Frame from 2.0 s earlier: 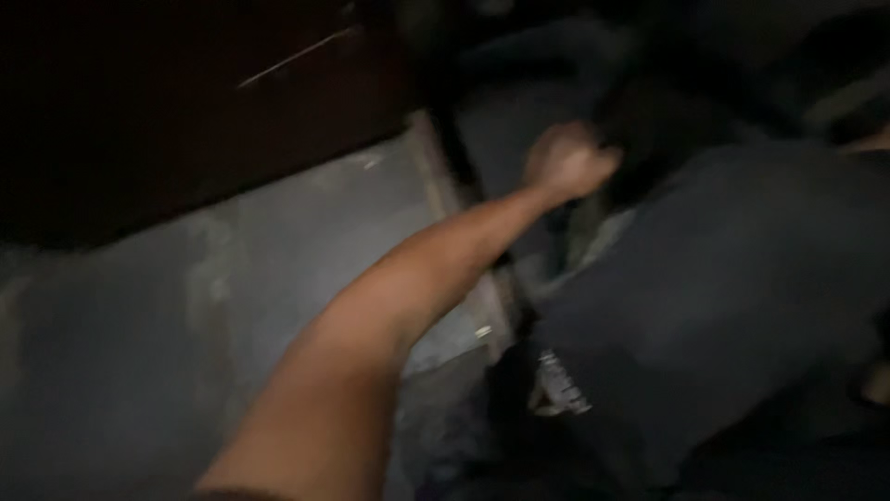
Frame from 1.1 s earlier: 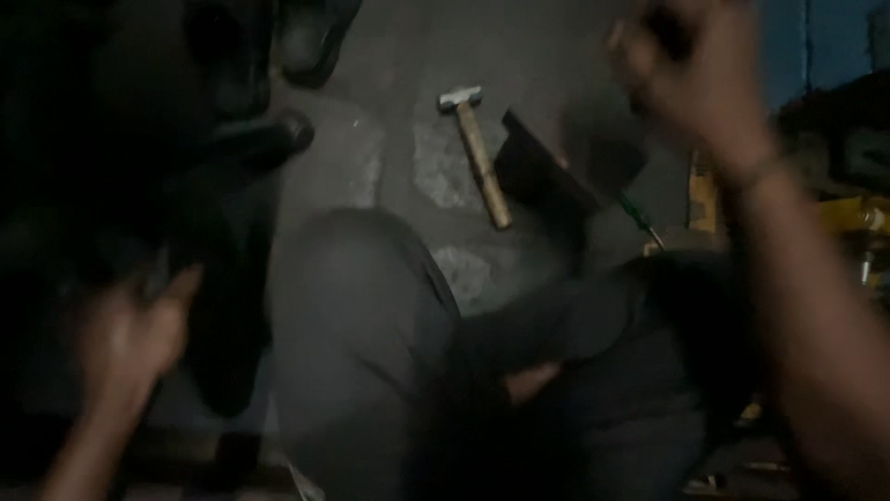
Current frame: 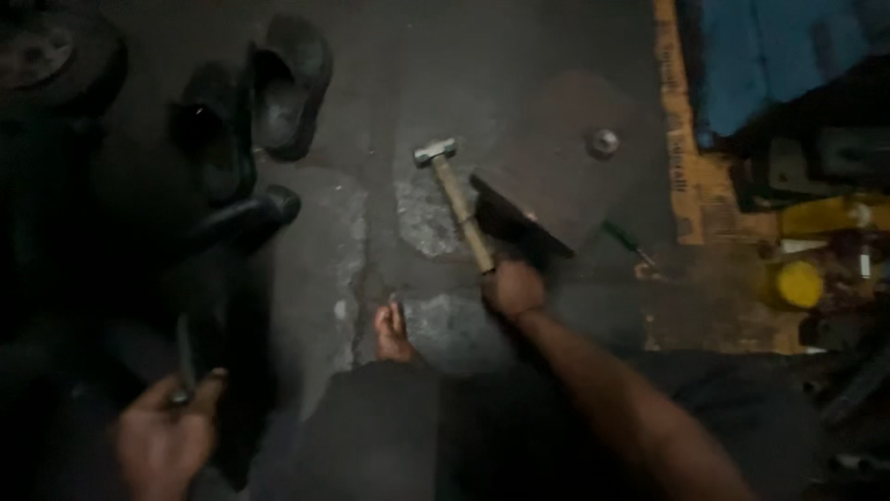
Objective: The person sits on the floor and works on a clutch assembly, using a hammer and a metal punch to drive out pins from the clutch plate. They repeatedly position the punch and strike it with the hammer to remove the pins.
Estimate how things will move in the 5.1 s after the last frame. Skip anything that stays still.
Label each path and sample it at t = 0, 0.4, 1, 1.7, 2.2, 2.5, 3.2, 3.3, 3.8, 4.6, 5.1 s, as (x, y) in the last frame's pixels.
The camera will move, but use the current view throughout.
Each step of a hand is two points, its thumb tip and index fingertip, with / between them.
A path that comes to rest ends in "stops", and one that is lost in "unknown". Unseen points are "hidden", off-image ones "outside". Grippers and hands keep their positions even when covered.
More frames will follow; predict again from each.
round clutch plate with springs: (206, 365) (161, 355) hidden hidden hidden hidden (239, 268) (270, 270) (509, 185) (491, 205) (486, 207)
wooden-handled hammer: (456, 199) (428, 218) (438, 219) (501, 343) stops
small brown wooden stool: (563, 160) (563, 160) (563, 160) (563, 160) (555, 173) (548, 191) (537, 214) (537, 214) (537, 214) hidden hidden
small round metal nut: (602, 143) (602, 143) (602, 143) (602, 143) (604, 151) (591, 183) (560, 219) (560, 219) hidden hidden hidden
slim metal punch: (179, 398) (139, 372) hidden hidden hidden hidden (188, 303) (208, 286) (360, 145) (358, 215) hidden
left hand: (217, 386)/(203, 395) (177, 362)/(157, 384) (147, 367)/(128, 388) (140, 342)/(123, 365) (120, 347)/(107, 371) (139, 348)/(127, 373) (210, 300)/(179, 326) (229, 280)/(191, 311) (400, 130)/(364, 151) (400, 196)/(384, 217) (390, 191)/(389, 206)
right hand: (482, 278)/(496, 271) (435, 291)/(439, 254) (427, 293)/(428, 275) (610, 237)/(614, 236) (580, 187)/(550, 190) (565, 209)/(541, 199) (488, 362)/(488, 342) (481, 385)/(476, 356) (581, 210)/(593, 219) (597, 240)/(621, 214) (593, 247)/(624, 211)

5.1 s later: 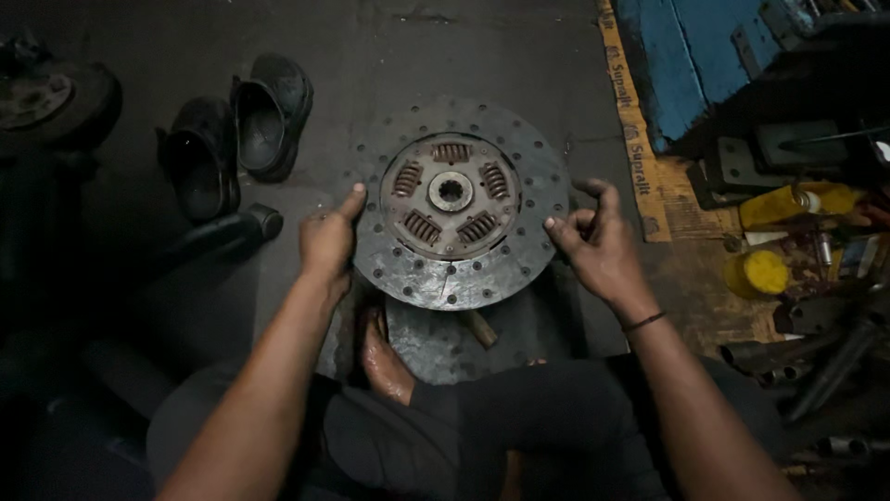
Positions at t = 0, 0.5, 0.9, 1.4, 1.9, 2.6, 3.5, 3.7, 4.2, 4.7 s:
green-handled screwdriver: (605, 247) (605, 247) (605, 247) (605, 247) (605, 247) (605, 247) (605, 247) (605, 247) (605, 247) (564, 238)
left hand: (358, 187)/(361, 206) (345, 184)/(362, 201) (346, 184)/(340, 182) (332, 182)/(335, 189) (314, 183)/(326, 205) (302, 183)/(327, 192) (336, 188)/(340, 203) (340, 189)/(341, 205) (326, 196)/(301, 191) (325, 200)/(300, 205)
right hand: (553, 223)/(578, 188) (559, 220)/(582, 195) (530, 249)/(554, 229) (558, 248)/(566, 230) (550, 243)/(564, 227) (570, 231)/(576, 228) (562, 231)/(574, 221) (562, 230)/(574, 223) (615, 178)/(625, 181) (577, 237)/(605, 222)

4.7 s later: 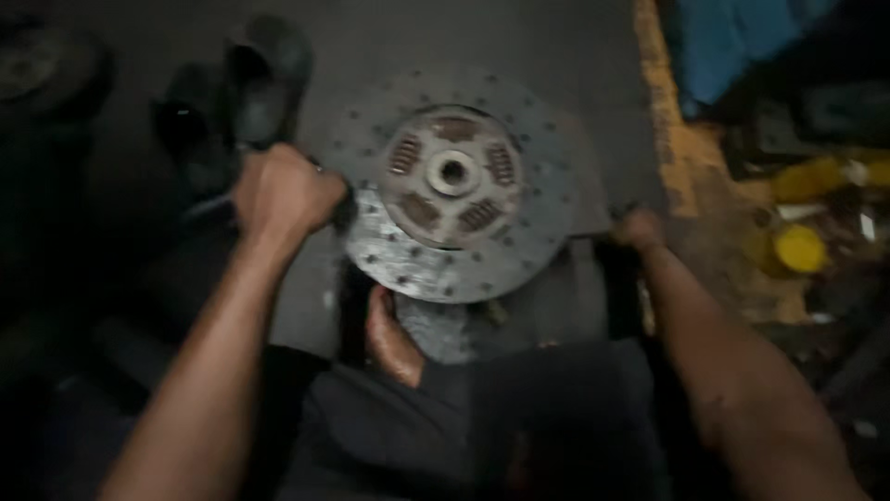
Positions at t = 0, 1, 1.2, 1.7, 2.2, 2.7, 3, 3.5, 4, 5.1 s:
green-handled screwdriver: (570, 215) (422, 180) (413, 187) (420, 203) (428, 165) (390, 224) (414, 193) (442, 220) (521, 209) hidden
left hand: (331, 179)/(305, 185) (340, 199)/(354, 209) (340, 200)/(352, 207) (342, 197)/(352, 207) (339, 198)/(349, 205) (340, 197)/(350, 208) (341, 198)/(350, 206) (334, 199)/(349, 210) (338, 191)/(345, 214) (352, 171)/(398, 176)
right hand: (596, 211)/(625, 195) (403, 176)/(407, 165) (391, 181)/(396, 175) (400, 205)/(401, 196) (414, 160)/(412, 160) (380, 234)/(379, 220) (391, 205)/(398, 190) (423, 218)/(418, 206) (442, 192)/(454, 170) (625, 194)/(629, 223)

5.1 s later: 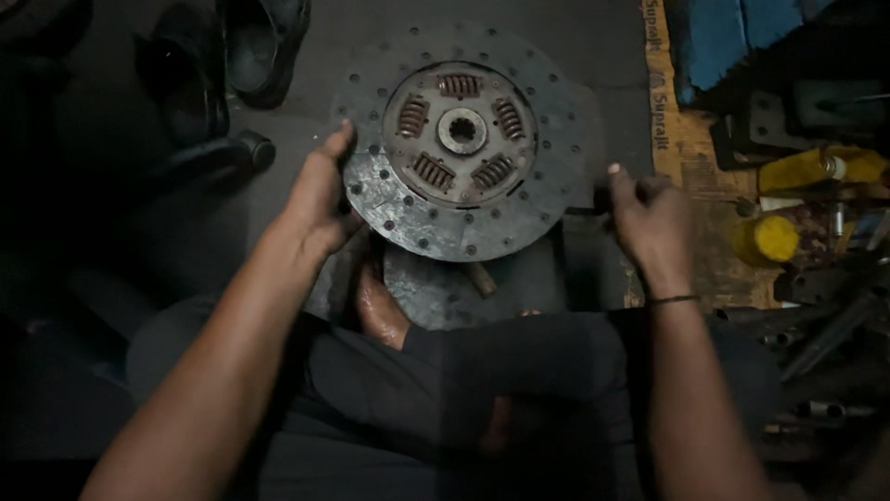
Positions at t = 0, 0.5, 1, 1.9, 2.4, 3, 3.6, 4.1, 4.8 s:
round clutch plate with springs: (462, 136) (461, 136) (470, 150) (475, 151) (469, 147) (481, 148) (490, 138) (485, 128) (486, 127)
slim metal punch: hidden hidden (361, 233) hidden hidden (433, 208) (432, 215) (444, 231) (452, 235)
left hand: (348, 124)/(395, 135) (301, 106)/(388, 117) (323, 122)/(386, 140) (335, 114)/(393, 123) (305, 96)/(325, 90) (356, 110)/(378, 129) (360, 122)/(381, 132) (360, 126)/(391, 125) (358, 118)/(364, 136)
right hand: (618, 172)/(618, 202) (533, 200)/(518, 229) (594, 180)/(577, 205) (597, 185)/(593, 204) (538, 175)/(550, 179) (409, 216)/(408, 201) (415, 221)/(419, 207) (430, 240)/(437, 227) (453, 263)/(441, 246)

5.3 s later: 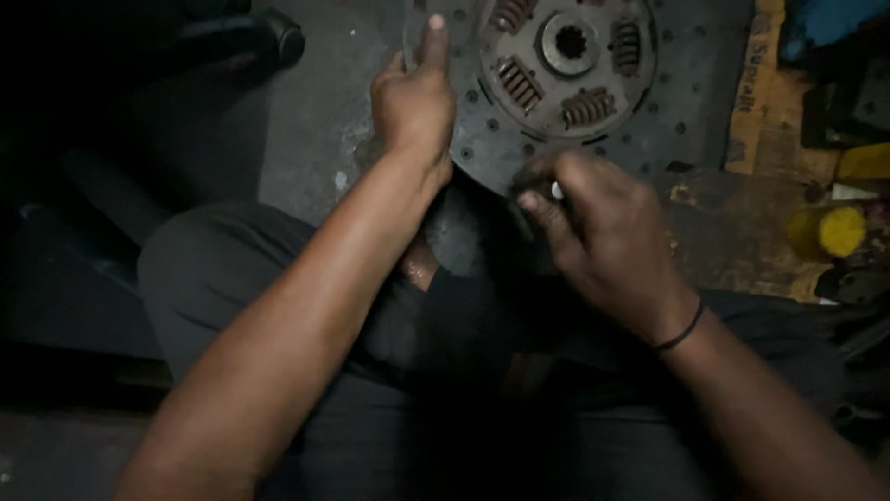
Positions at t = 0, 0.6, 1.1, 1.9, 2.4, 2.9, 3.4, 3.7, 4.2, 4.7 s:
slim metal punch: (542, 189) (573, 174) (554, 181) (526, 206) (531, 212) (522, 211) (548, 173) (563, 152) (581, 157) (528, 152)
left hand: (438, 22)/(417, 47) (440, 28)/(410, 52) (437, 25)/(398, 53) (431, 20)/(409, 50) (434, 24)/(401, 54) (430, 23)/(402, 55) (430, 19)/(434, 38) (432, 24)/(422, 48) (433, 25)/(409, 54) (430, 21)/(403, 54)
right hand: (521, 198)/(529, 181) (563, 163)/(561, 164) (539, 183)/(548, 172) (520, 237)/(518, 216) (532, 222)/(533, 203) (515, 241)/(513, 217) (521, 240)/(524, 210) (551, 156)/(546, 153) (571, 150)/(557, 151) (531, 96)/(536, 133)

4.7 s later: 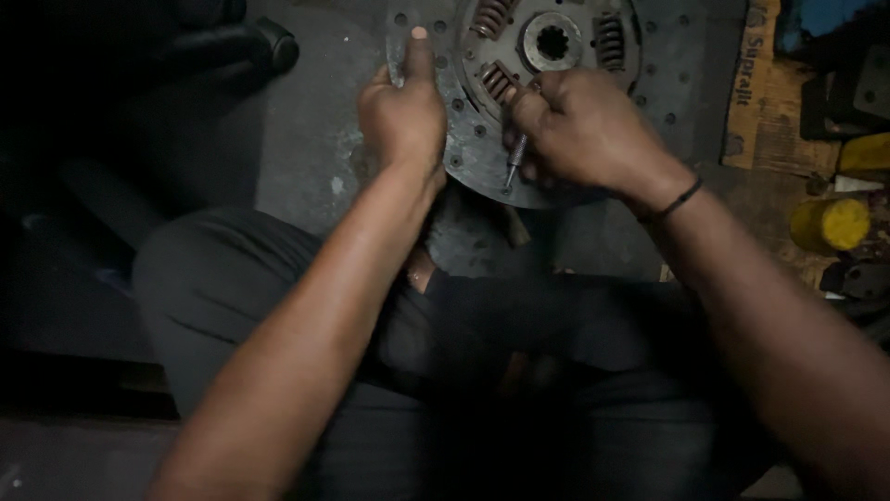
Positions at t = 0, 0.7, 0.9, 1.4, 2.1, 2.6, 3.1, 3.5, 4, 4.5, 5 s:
round clutch plate with springs: (551, 52) (552, 57) (551, 57) (550, 54) (549, 57) (549, 56) (556, 46) (553, 46) (558, 51) (542, 58) outside
slim metal punch: (517, 153) (511, 209) (509, 228) (542, 219) (508, 218) (499, 225) (504, 224) (507, 224) (608, 184) (716, 142) outside
left hand: (417, 27)/(394, 59) (419, 30)/(431, 62) (416, 23)/(407, 49) (420, 31)/(415, 55) (416, 31)/(423, 53) (416, 30)/(410, 54) (422, 27)/(414, 52) (421, 33)/(430, 53) (425, 51)/(429, 69) (406, 35)/(428, 45) outside
right hand: (518, 97)/(526, 134) (508, 129)/(526, 147) (491, 222)/(512, 206) (531, 216)/(533, 205) (490, 253)/(496, 243) (481, 273)/(486, 262) (483, 274)/(502, 265) (486, 277)/(505, 269) (604, 211)/(613, 189) (681, 133)/(720, 108) outside

